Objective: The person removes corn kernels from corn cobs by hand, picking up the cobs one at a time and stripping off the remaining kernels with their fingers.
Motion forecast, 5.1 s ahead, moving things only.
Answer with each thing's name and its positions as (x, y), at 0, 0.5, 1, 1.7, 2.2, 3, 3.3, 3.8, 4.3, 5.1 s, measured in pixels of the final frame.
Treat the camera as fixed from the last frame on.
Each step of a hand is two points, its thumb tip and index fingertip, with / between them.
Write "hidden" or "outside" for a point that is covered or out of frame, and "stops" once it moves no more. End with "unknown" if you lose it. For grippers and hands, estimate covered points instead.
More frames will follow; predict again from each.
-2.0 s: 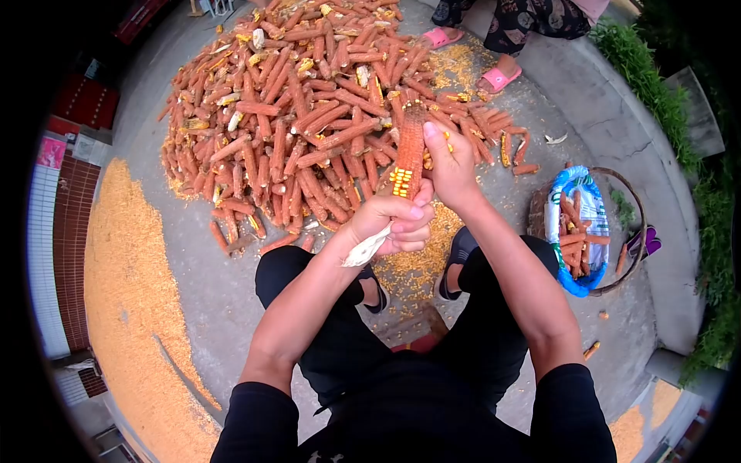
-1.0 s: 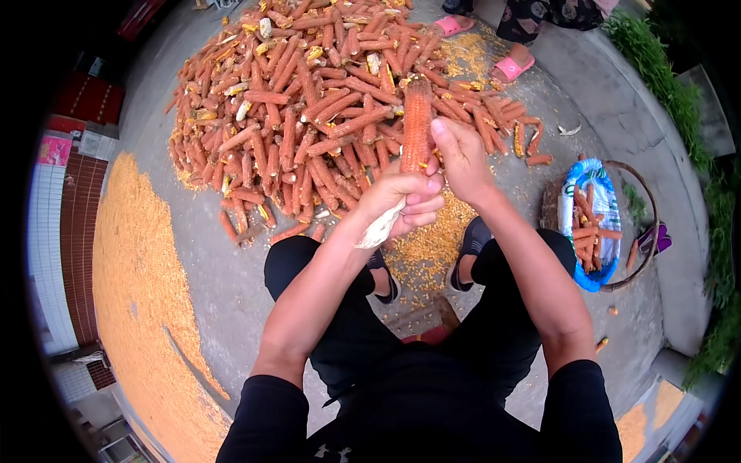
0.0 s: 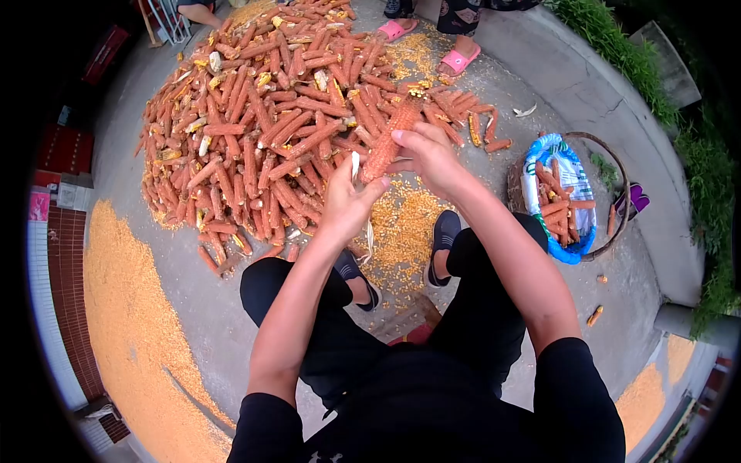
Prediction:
reddish corn cob with white husk strip: (390, 141) (386, 180) (408, 161) hidden hidden hidden hidden hidden hidden hidden
corn cob with rows of orange-yellow kernels: hidden hidden hidden (292, 202) (325, 164) (190, 204) (234, 196) (282, 150) (283, 160) (285, 160)
left hand: (387, 178)/(381, 161) (367, 152)/(385, 151) (373, 142)/(387, 137) (207, 164)/(212, 160) (224, 162)/(238, 147) (308, 154)/(311, 145) (350, 158)/(369, 168) (371, 176)/(368, 154) (344, 178)/(351, 175) (347, 182)/(354, 176)
right hand: (395, 131)/(384, 133) (382, 173)/(373, 170) (409, 176)/(413, 162) (550, 151)/(561, 147) (349, 188)/(350, 177) (353, 114)/(346, 130) (371, 103)/(349, 125) (340, 123)/(346, 132) (353, 129)/(347, 142) (354, 119)/(347, 128)

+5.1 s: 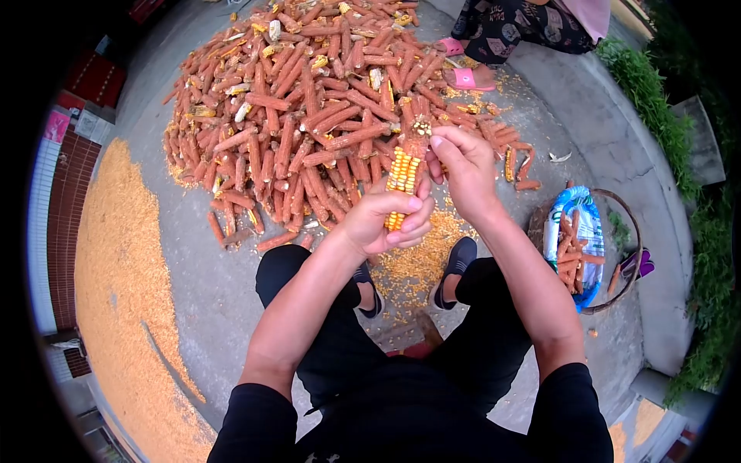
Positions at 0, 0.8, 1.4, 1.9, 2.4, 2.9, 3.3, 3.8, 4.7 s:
corn cob with rows of orange-yellow kernels: (405, 174) (404, 171) (375, 158) (351, 180) (331, 168) (395, 148) (380, 174) (399, 179) (392, 168)
left hand: (416, 201)/(422, 195) (432, 193)/(433, 180) (430, 185)/(416, 156) (426, 202)/(431, 182) (419, 192)/(415, 182) (406, 156)/(406, 151) (391, 151)/(391, 168) (385, 152)/(386, 163) (380, 145)/(380, 153)
right hand: (432, 138)/(421, 143) (416, 145)/(422, 164) (392, 162)/(420, 161) (405, 156)/(428, 166) (414, 144)/(416, 153) (414, 165)/(433, 150) (397, 183)/(412, 167) (415, 154)/(405, 172) (421, 141)/(416, 160)

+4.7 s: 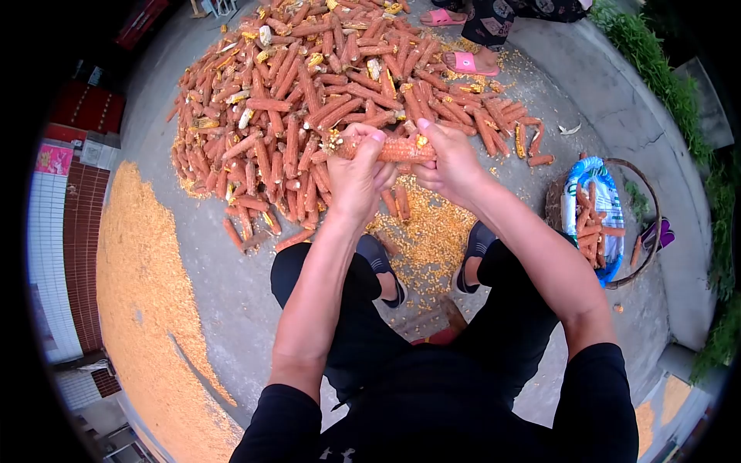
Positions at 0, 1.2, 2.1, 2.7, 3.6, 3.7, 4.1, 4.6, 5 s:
corn cob with rows of orange-yellow kernels: (383, 148) (378, 156) (366, 137) (378, 150) (390, 151) (390, 153) (419, 175) (601, 188) hidden
left hand: (378, 130)/(379, 138) (381, 134)/(381, 143) (351, 119)/(376, 133) (370, 132)/(372, 154) (384, 139)/(387, 138) (385, 141)/(386, 139) (435, 184)/(439, 176) (413, 231)/(414, 205) (401, 241)/(398, 244)
right hand: (421, 122)/(418, 142) (406, 129)/(400, 151) (403, 144)/(405, 125) (404, 151)/(420, 152) (421, 147)/(430, 150) (428, 171)/(432, 169) (444, 189)/(440, 193) (605, 190)/(599, 193) (611, 248)/(611, 254)

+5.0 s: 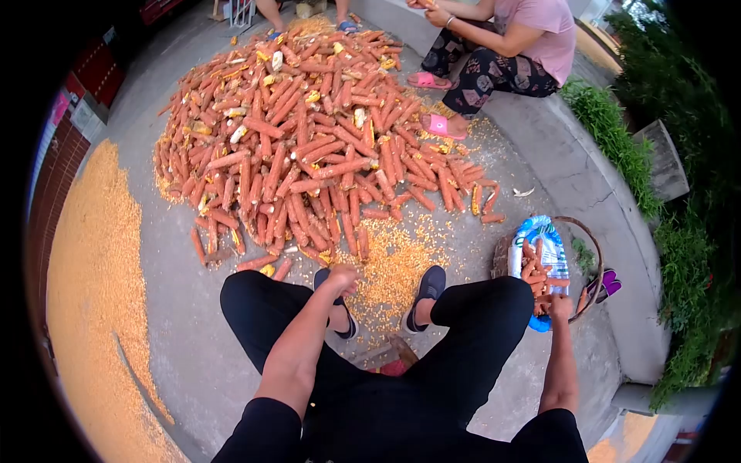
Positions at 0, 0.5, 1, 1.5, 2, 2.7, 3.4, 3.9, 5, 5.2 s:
corn cob with bright yellow kernels: (315, 255) (315, 255) (319, 255) (392, 201) (408, 173) (407, 184) (398, 194) (397, 189) (400, 195) (399, 201)
left hand: (361, 275)/(358, 277) (341, 260)/(331, 263) (317, 245)/(315, 249) (384, 200)/(384, 193) (412, 204)/(408, 184) (420, 216)/(415, 214) (414, 212)/(413, 206) (410, 210)/(414, 204) (415, 207)/(417, 206) (418, 204)/(409, 217)
right hand: (554, 292)/(555, 297) (485, 238)/(482, 230) (472, 238)/(467, 235) (439, 231)/(443, 202) (413, 163)/(415, 148) (405, 167)/(416, 174) (403, 184)/(416, 189) (409, 188)/(415, 186) (415, 186)/(408, 167) (419, 183)/(410, 165)

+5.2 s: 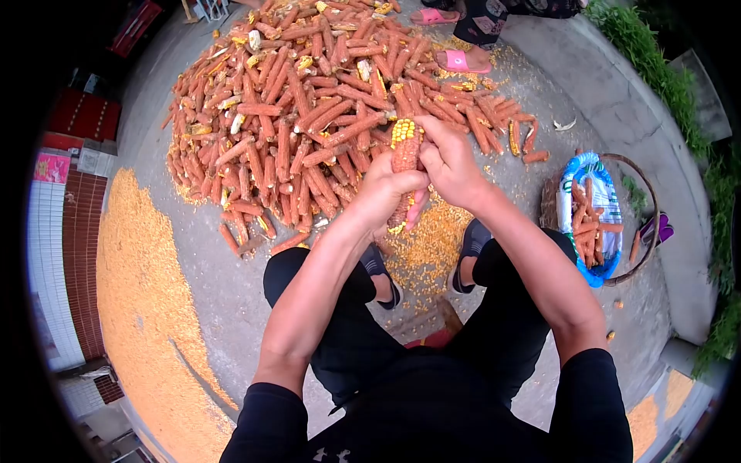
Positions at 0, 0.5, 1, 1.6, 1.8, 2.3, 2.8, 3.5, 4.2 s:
corn cob with bright yellow kernels: (403, 171) (401, 175) (405, 180) (407, 187) (406, 187) (401, 184) (404, 160) (392, 175) (404, 161)
left hand: (429, 170)/(420, 191) (422, 164)/(426, 180) (420, 174)/(429, 190) (418, 186)/(425, 197) (415, 186)/(422, 199) (404, 166)/(421, 192) (418, 170)/(407, 145) (411, 179)/(406, 182) (420, 165)/(411, 140)
right hand: (427, 142)/(411, 120) (416, 133)/(414, 149) (435, 136)/(420, 148) (432, 148)/(427, 161) (433, 150)/(428, 162) (425, 143)/(412, 148) (414, 162)/(422, 151) (419, 139)/(406, 145) (410, 145)/(420, 147)

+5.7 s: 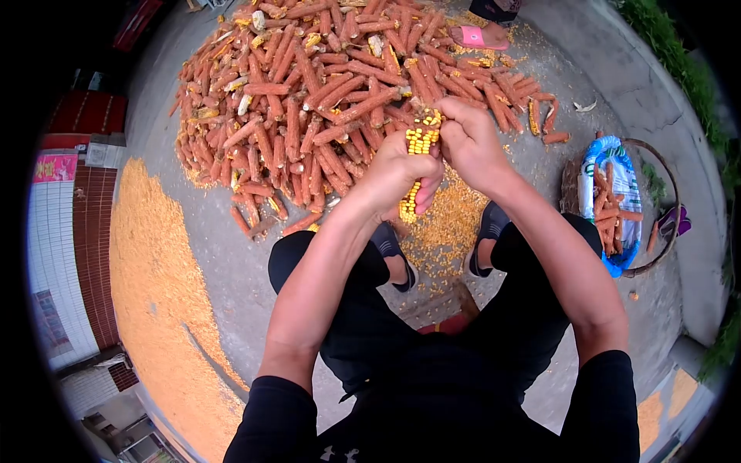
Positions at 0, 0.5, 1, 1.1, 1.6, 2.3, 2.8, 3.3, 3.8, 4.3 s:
corn cob with bright yellow kernels: (418, 160) (410, 162) (415, 161) (412, 160) (408, 165) (421, 142) (419, 141) (421, 148) (422, 141) (423, 140)
left hand: (438, 170)/(433, 163) (432, 173)/(424, 176) (435, 166)/(435, 159) (435, 165)/(436, 151) (431, 165)/(429, 152) (441, 138)/(436, 150) (435, 135)/(443, 147) (435, 132)/(436, 164) (439, 140)/(438, 154) (440, 140)/(448, 148)
right hand: (438, 124)/(430, 127) (430, 124)/(437, 130) (437, 125)/(434, 139) (445, 119)/(429, 121) (433, 123)/(421, 127) (442, 115)/(426, 119) (443, 101)/(427, 100) (443, 115)/(423, 118) (445, 99)/(442, 117) (446, 113)/(435, 115)

